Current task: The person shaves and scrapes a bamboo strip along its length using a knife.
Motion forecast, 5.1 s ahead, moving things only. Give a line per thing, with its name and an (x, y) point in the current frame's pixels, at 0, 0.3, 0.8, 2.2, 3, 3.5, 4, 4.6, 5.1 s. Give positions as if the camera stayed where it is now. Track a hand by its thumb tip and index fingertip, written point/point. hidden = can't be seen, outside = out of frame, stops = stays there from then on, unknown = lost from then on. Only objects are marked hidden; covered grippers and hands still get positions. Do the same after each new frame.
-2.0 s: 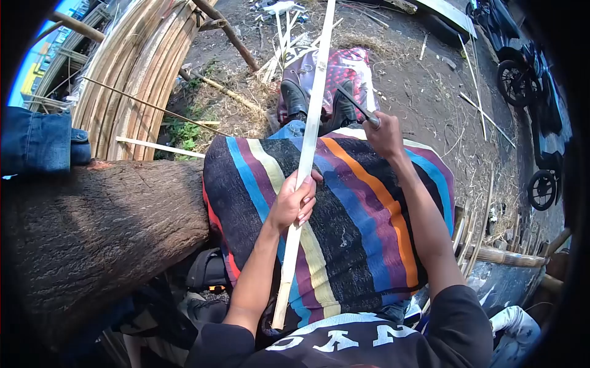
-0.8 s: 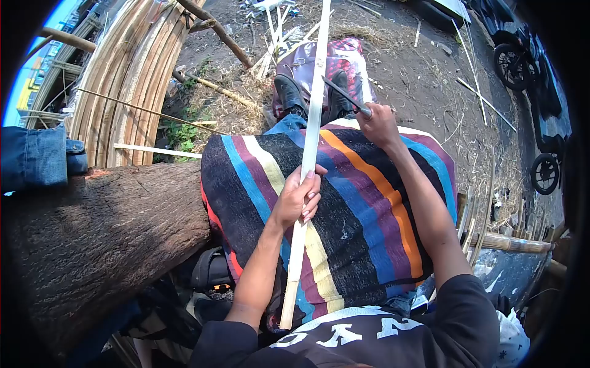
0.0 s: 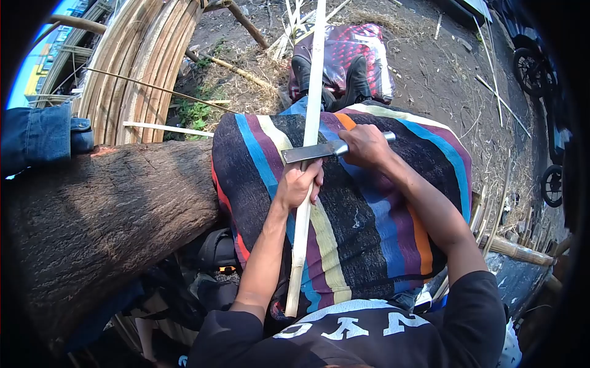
long pale bamboo strip: (310, 145) (310, 145) (308, 145) (318, 142) (312, 146) (314, 141) (331, 146) (339, 133) (314, 135)
metal-handled knife: (330, 148) (332, 144) (346, 126) (377, 92) (336, 131) (349, 103) (368, 96) (396, 76) (335, 145)
left hand: (319, 161)/(325, 163) (320, 158)/(324, 162) (315, 151)/(325, 156) (312, 144)/(336, 151) (304, 152)/(321, 166) (307, 152)/(324, 165) (318, 165)/(332, 181) (331, 161)/(342, 173) (317, 157)/(326, 160)
right hand: (348, 150)/(350, 143) (347, 145)/(349, 136) (351, 130)/(352, 124) (374, 99)/(378, 102) (348, 125)/(353, 118) (361, 111)/(366, 107) (373, 98)/(375, 95) (395, 88)/(395, 93) (349, 143)/(352, 137)

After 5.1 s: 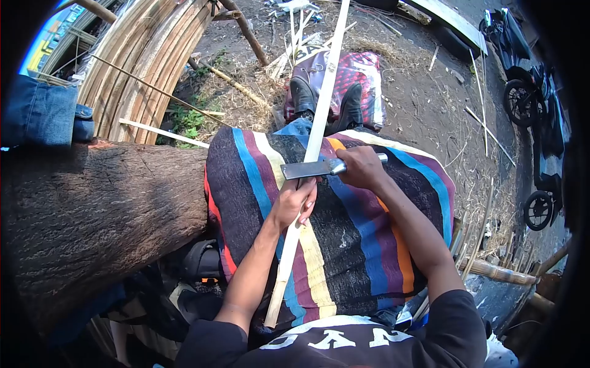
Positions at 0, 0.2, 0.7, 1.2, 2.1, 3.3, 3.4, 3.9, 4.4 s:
long pale bamboo strip: (312, 156) (308, 159) (306, 156) (311, 165) (313, 165) (326, 167) (327, 161) (327, 165) (336, 166)
metal-handled knife: (328, 167) (334, 157) (325, 160) (349, 120) (344, 133) (380, 102) (367, 115) (363, 118) (376, 107)
left hand: (312, 178)/(320, 182) (311, 175)/(318, 179) (310, 170)/(316, 177) (313, 180)/(319, 186) (313, 183)/(319, 190) (321, 197)/(323, 204) (321, 195)/(323, 202) (322, 193)/(327, 200) (325, 198)/(333, 205)
right hand: (342, 167)/(345, 162) (344, 161)/(346, 156) (336, 162)/(337, 152) (359, 131)/(363, 129) (354, 142)/(359, 137) (382, 114)/(387, 117) (373, 124)/(378, 124) (369, 125)/(373, 124) (376, 116)/(378, 116)

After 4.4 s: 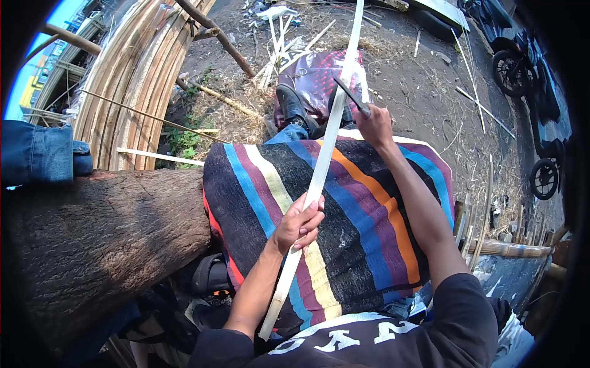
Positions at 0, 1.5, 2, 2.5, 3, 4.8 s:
long pale bamboo strip: (321, 167) (292, 167) (303, 169) (296, 169) (319, 128) hidden
metal-handled knife: (358, 103) (311, 168) (340, 123) (340, 118) (356, 116) hidden
left hand: (314, 200)/(323, 206) (302, 182)/(304, 186) (307, 176)/(315, 180) (291, 154)/(306, 159) (311, 105)/(326, 113) unknown
right hand: (359, 112)/(361, 111) (323, 164)/(324, 156) (344, 132)/(350, 136) (330, 133)/(336, 145) (340, 143)/(339, 143) unknown

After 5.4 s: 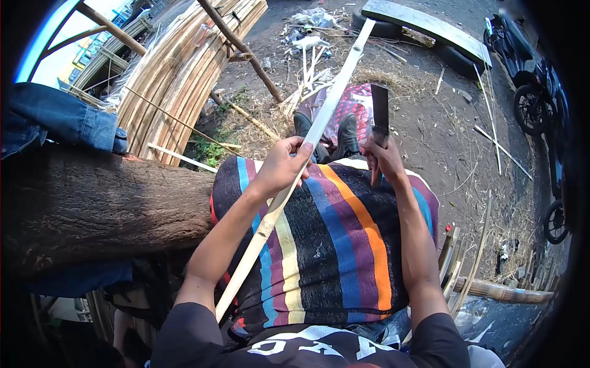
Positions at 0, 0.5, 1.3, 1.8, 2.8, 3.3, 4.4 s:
long pale bamboo strip: (303, 158) (281, 189) (278, 198) (285, 200) (286, 202) (290, 204) (287, 222)
metal-handled knife: (381, 129) (317, 171) (317, 176) (326, 168) (323, 165) (337, 148) (348, 154)
left hand: (314, 142)/(314, 148) (285, 178)/(291, 184) (282, 184)/(292, 190) (287, 190)/(298, 198) (290, 192)/(300, 199) (295, 199)/(303, 207) (287, 224)/(295, 232)
right hand: (364, 141)/(369, 152) (324, 177)/(322, 166) (325, 178)/(328, 174) (329, 173)/(330, 165) (337, 165)/(341, 161) (348, 158)/(350, 154) (360, 149)/(365, 149)

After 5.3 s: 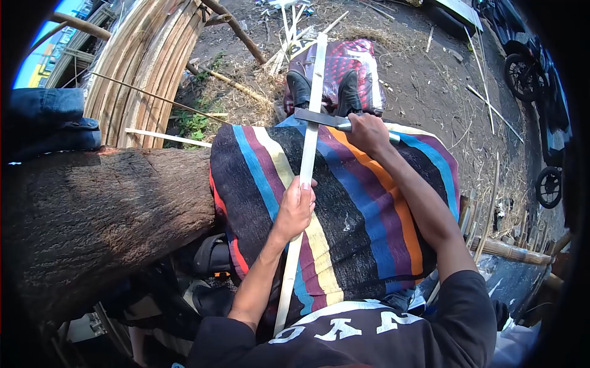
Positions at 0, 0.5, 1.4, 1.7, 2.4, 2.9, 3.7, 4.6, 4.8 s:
long pale bamboo strip: (304, 189) (302, 185) (303, 195) (309, 206) (307, 203) (309, 190) (294, 190) (303, 193) (301, 187)
metal-handled knife: (337, 122) (324, 153) (337, 127) (344, 112) (358, 104) (345, 112) (330, 131) (334, 120) (332, 128)
left hand: (308, 181)/(317, 185) (305, 179)/(310, 181) (307, 188)/(313, 193) (311, 205)/(316, 208) (305, 220)/(314, 220) (317, 148)/(329, 149) (307, 148)/(316, 154) (313, 150)/(325, 154) (311, 147)/(324, 152)
right hand: (348, 134)/(350, 130) (338, 155)/(340, 150) (349, 128)/(351, 126) (355, 124)/(358, 123) (338, 118)/(339, 128) (331, 134)/(334, 142) (337, 135)/(339, 131) (344, 122)/(348, 120) (345, 124)/(348, 122)

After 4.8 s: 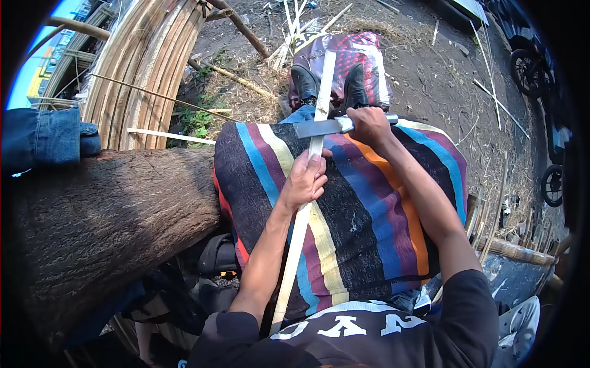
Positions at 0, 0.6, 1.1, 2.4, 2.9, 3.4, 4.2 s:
long pale bamboo strip: (307, 189) (305, 191) (307, 185) (315, 195) (309, 179) (316, 185) (321, 191)
metal-handled knife: (338, 126) (348, 121) (362, 107) (349, 119) (413, 79) (362, 109) (370, 97)
left hand: (317, 147)/(331, 152) (315, 151)/(329, 152) (314, 147)/(331, 146) (332, 157)/(340, 159) (317, 152)/(329, 151) (329, 160)/(339, 161) (334, 167)/(345, 168)
right hand: (352, 121)/(355, 119) (367, 117)/(371, 116) (374, 115)/(380, 113) (361, 118)/(364, 114) (410, 88)/(414, 93) (368, 114)/(374, 113) (373, 105)/(378, 104)

